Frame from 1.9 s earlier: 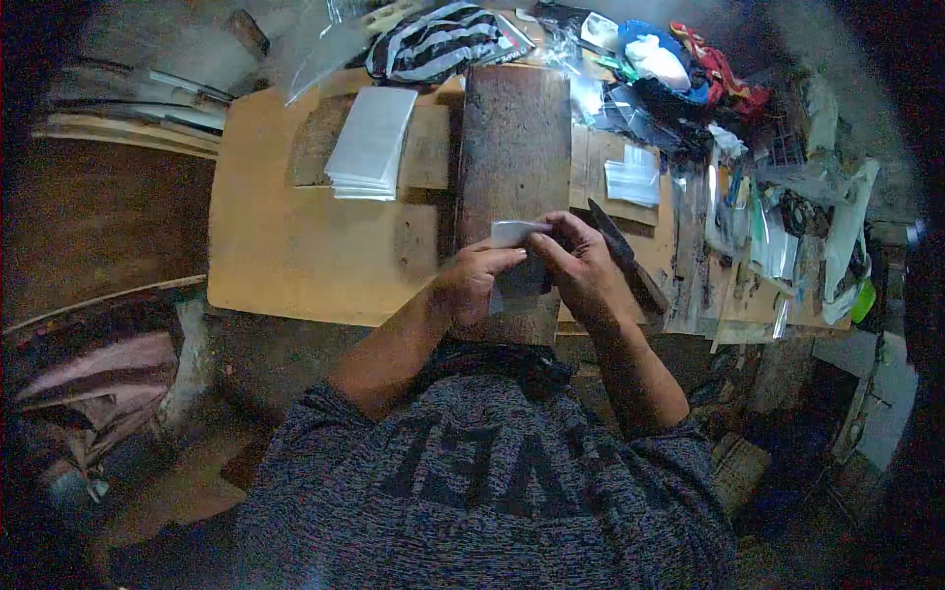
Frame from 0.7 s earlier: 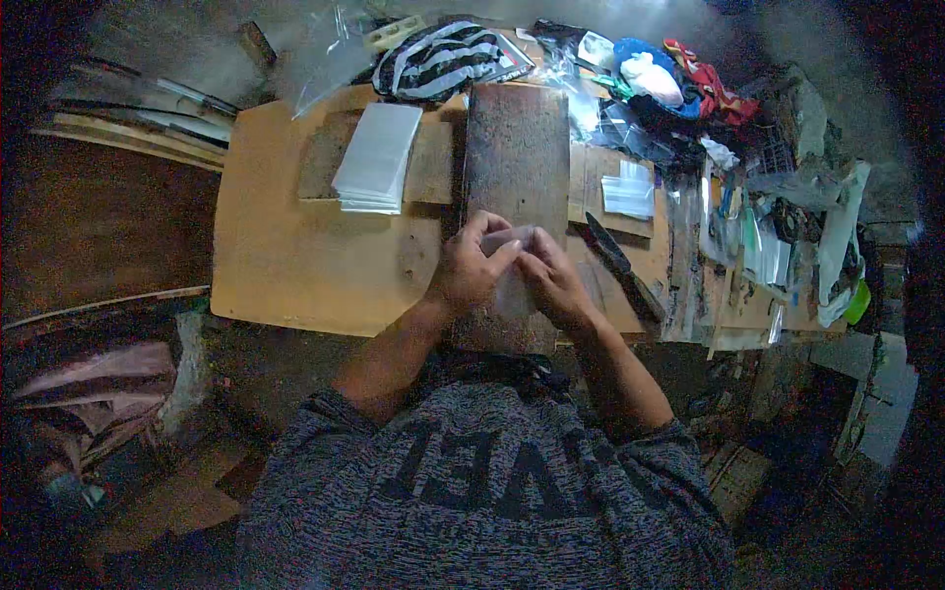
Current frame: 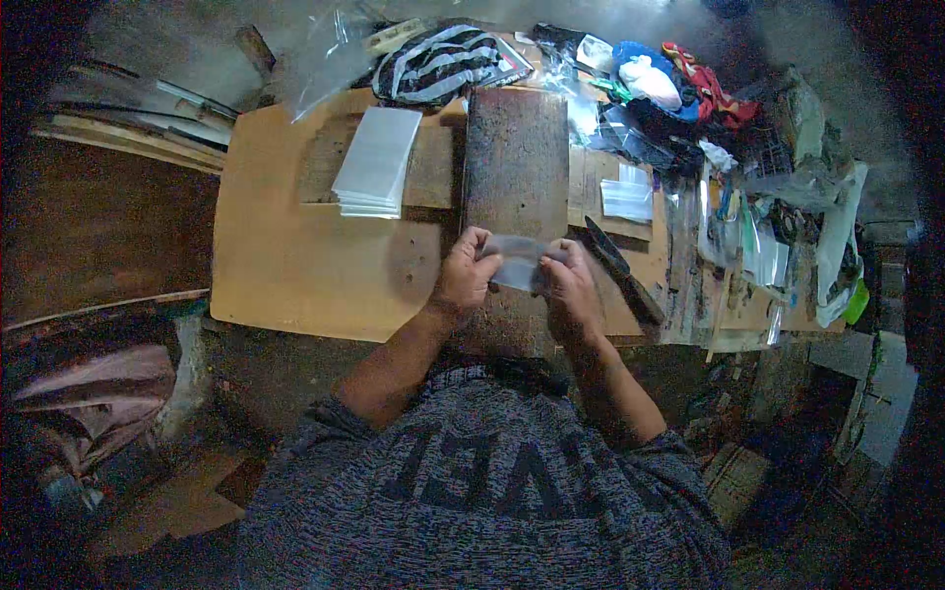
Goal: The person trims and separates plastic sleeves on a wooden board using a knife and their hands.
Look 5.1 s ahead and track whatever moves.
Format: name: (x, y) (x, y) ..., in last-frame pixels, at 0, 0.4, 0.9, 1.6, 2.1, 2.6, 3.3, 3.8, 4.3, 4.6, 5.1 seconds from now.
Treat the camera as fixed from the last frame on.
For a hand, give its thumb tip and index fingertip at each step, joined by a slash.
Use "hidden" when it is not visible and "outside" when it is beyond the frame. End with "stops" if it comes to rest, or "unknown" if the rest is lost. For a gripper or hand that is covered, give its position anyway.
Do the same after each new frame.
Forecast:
small stack of translucent plastic sleeves: (515, 261) (512, 288) (509, 263) (513, 263) (520, 281) (525, 264) (528, 245) stops
left hand: (500, 253)/(496, 245) (497, 274)/(501, 266) (520, 246)/(538, 234) (518, 238)/(546, 235) (526, 264)/(546, 261) (531, 252)/(545, 254) (508, 283)/(504, 242) (521, 313)/(520, 291) (525, 307)/(525, 274) (542, 315)/(538, 261) (544, 313)/(541, 262)
right hand: (542, 256)/(545, 250) (526, 273)/(528, 260) (525, 253)/(518, 252) (546, 251)/(548, 243) (539, 248)/(540, 243) (540, 230)/(541, 235) (541, 216)/(545, 216) (539, 217)/(547, 214) (544, 216)/(550, 207) (609, 257)/(613, 249) (713, 292)/(717, 289)

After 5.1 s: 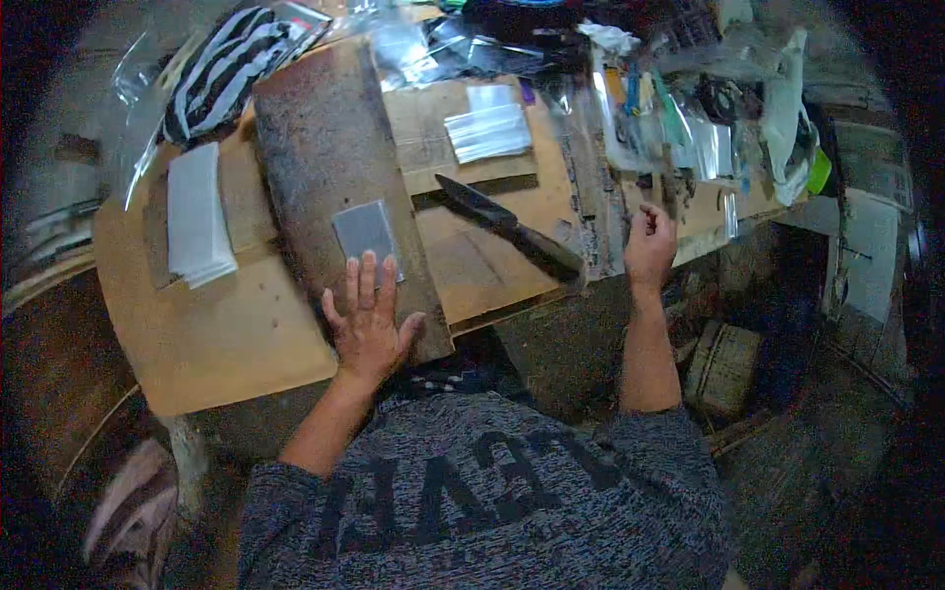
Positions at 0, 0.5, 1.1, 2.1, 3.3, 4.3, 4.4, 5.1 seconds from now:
thin needle-pointed awl: hidden hidden (692, 168) (360, 233) (363, 230) (362, 229) (361, 229) (350, 231)
left hand: (420, 316)/(389, 262) (417, 313)/(388, 262) (417, 316)/(385, 263) (389, 313)/(382, 271) (386, 312)/(381, 274) (388, 311)/(382, 271) (391, 307)/(381, 268) (406, 316)/(379, 264)
right hand: (640, 215)/(644, 208) (640, 133)/(651, 122) (682, 167)/(697, 143) (382, 276)/(365, 233) (385, 271)/(369, 231) (378, 269)/(371, 230) (380, 270)/(371, 232) (370, 254)/(374, 239)

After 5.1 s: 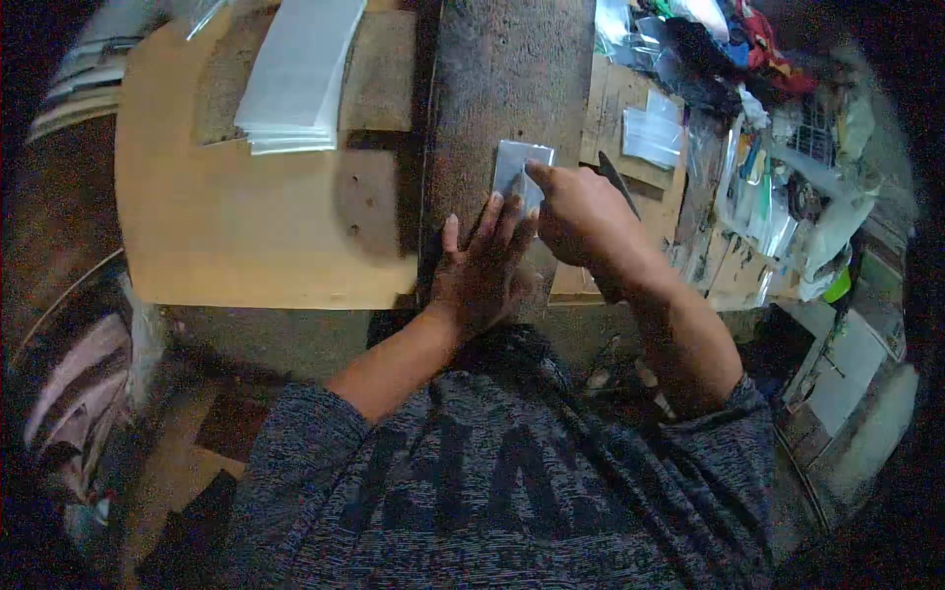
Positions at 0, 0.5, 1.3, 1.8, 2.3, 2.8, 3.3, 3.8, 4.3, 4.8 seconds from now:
small stack of translucent plastic sleeves: (521, 180) (521, 180) (512, 192) (533, 242) (541, 362) (521, 372) (511, 387) (526, 443) (519, 417) (479, 332)
thin needle-pointed awl: (526, 170) (528, 165) (538, 237) (562, 305) (558, 391) (538, 415) (527, 414) (525, 407) (523, 399) (520, 391)
left hand: (528, 277)/(531, 215) (534, 280)/(531, 219) (516, 216)/(503, 156) (537, 273)/(537, 245) (533, 404)/(541, 353) (506, 423)/(521, 376) (484, 431)/(492, 400) (486, 488)/(499, 512) (466, 481)/(478, 493) (461, 374)/(464, 360)
right hand: (544, 205)/(547, 190) (541, 191)/(531, 184) (543, 267)/(538, 208) (557, 331)/(571, 290) (551, 401)/(567, 383) (531, 418)/(541, 402) (529, 419)/(528, 406) (517, 451)/(519, 443) (518, 494)/(515, 463) (515, 420)/(518, 376)

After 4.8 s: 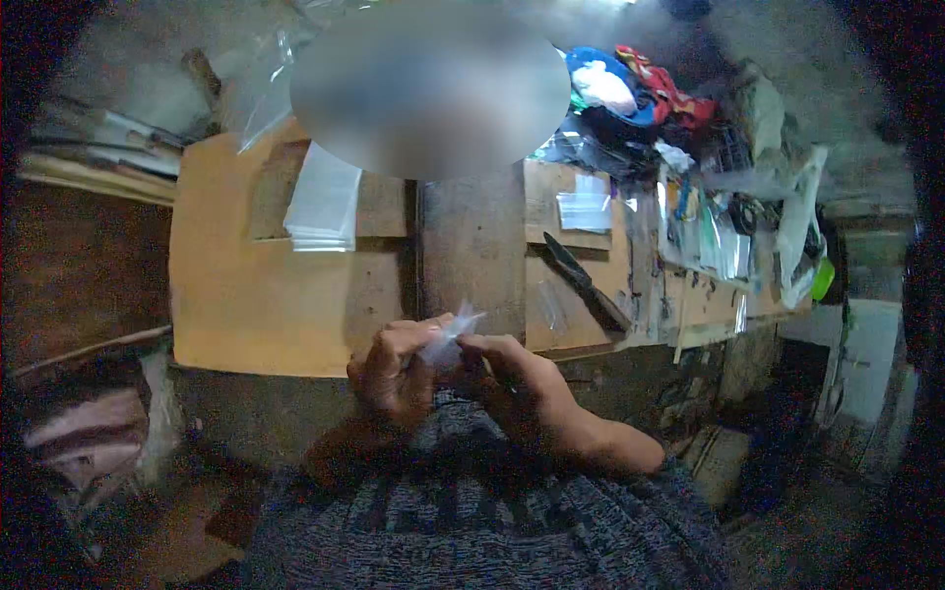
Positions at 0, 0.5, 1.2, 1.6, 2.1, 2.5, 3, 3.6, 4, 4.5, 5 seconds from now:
small stack of translucent plastic sleeves: (449, 338) (480, 326) (579, 233) (590, 205) stops
thin needle-pointed awl: (472, 358) (560, 320) (622, 276) (651, 291) (702, 217) hidden hidden hidden hidden hidden hidden
single clear plastic sleeve: (551, 305) (551, 305) (551, 305) (551, 305) (551, 305) (551, 305) (552, 311) (517, 336) (489, 322) (484, 354) (479, 358)
left hand: (432, 344)/(432, 333) (485, 318)/(477, 314) (514, 302)/(502, 273) (490, 349)/(480, 308) (479, 354)/(473, 308) unknown
right hand: (476, 388)/(467, 342) (522, 338)/(540, 288) (600, 225)/(606, 208) (649, 231)/(660, 216) (696, 230)/(707, 207) (610, 285)/(618, 274) (566, 322)/(573, 314) (558, 345)/(561, 338) (539, 336)/(542, 313) (516, 352)/(515, 345) (512, 354)/(515, 345)

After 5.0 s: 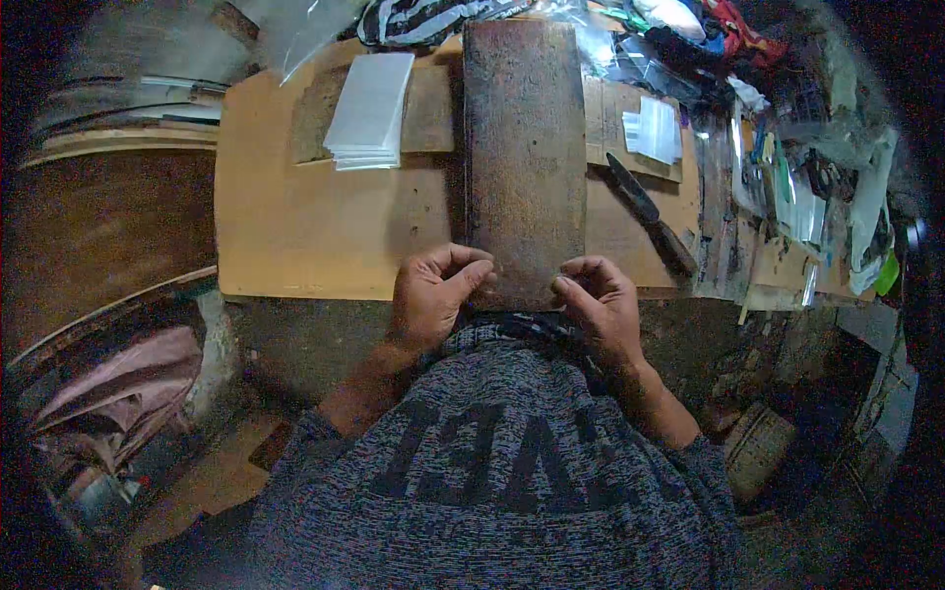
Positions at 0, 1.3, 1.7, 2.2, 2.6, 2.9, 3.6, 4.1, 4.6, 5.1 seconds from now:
large dark-bladed knife: (653, 215) (653, 215) (653, 215) (653, 215) (653, 215) (653, 215) (657, 217) (653, 228) (598, 290) (581, 284)
single clear plastic sleeve: (524, 283) (515, 247) (517, 257) (520, 264) (524, 269) (530, 272) (498, 251) (485, 250) (479, 245) (505, 266)
left hand: (484, 264)/(489, 262) (506, 234)/(506, 237) (480, 244)/(485, 247) (472, 241)/(482, 246) (493, 256)/(496, 258) (510, 288)/(508, 288) (481, 252)/(485, 262) (473, 235)/(477, 244) (466, 231)/(473, 244) (492, 267)/(494, 267)
right hand: (560, 280)/(565, 271) (511, 291)/(522, 248) (553, 265)/(569, 236) (560, 264)/(583, 231) (560, 269)/(581, 229) (550, 282)/(559, 237) (656, 223)/(673, 206) (651, 239)/(658, 235) (614, 309)/(618, 293) (592, 301)/(597, 289)

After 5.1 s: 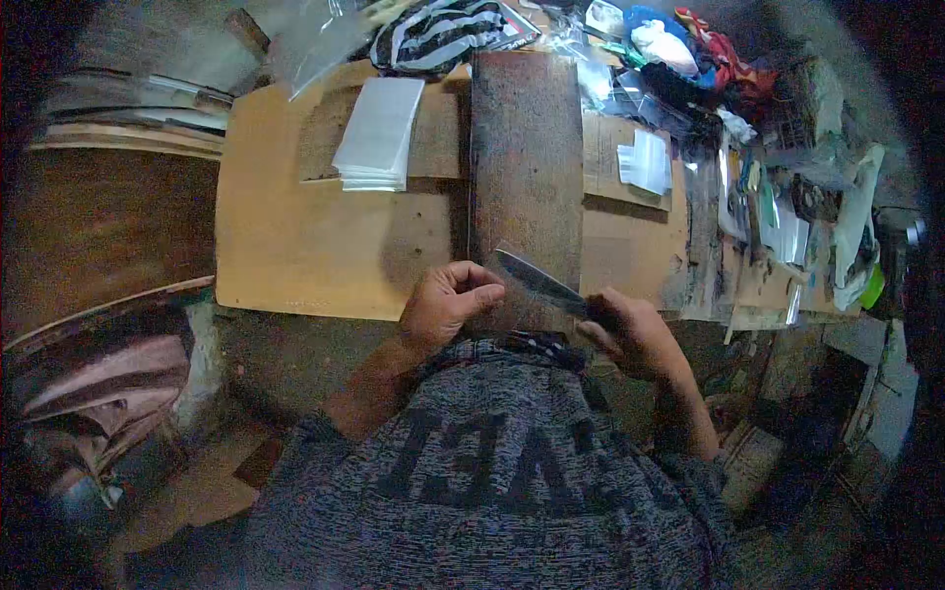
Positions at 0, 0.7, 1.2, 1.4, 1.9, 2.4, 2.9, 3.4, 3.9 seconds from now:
large dark-bladed knife: (579, 305) (625, 276) (577, 264) (595, 257) (613, 280) (590, 320) (567, 300) (578, 259) (630, 198)
single clear plastic sleeve: (512, 288) (512, 285) (503, 268) (525, 296) (512, 279) (497, 258) (528, 299) (540, 286) hidden
left hand: (498, 289)/(499, 289) (506, 300)/(507, 298) (504, 272)/(507, 273) (512, 307)/(513, 304) (495, 276)/(498, 283) (469, 256)/(478, 263) (526, 323)/(531, 317) (527, 307)/(529, 308) (495, 286)/(474, 252)
right hand: (589, 321)/(593, 310) (596, 282)/(596, 254) (539, 298)/(546, 279) (556, 280)/(565, 260) (599, 299)/(597, 270) (594, 345)/(587, 316) (575, 318)/(571, 286) (552, 277)/(547, 257) (607, 202)/(619, 193)

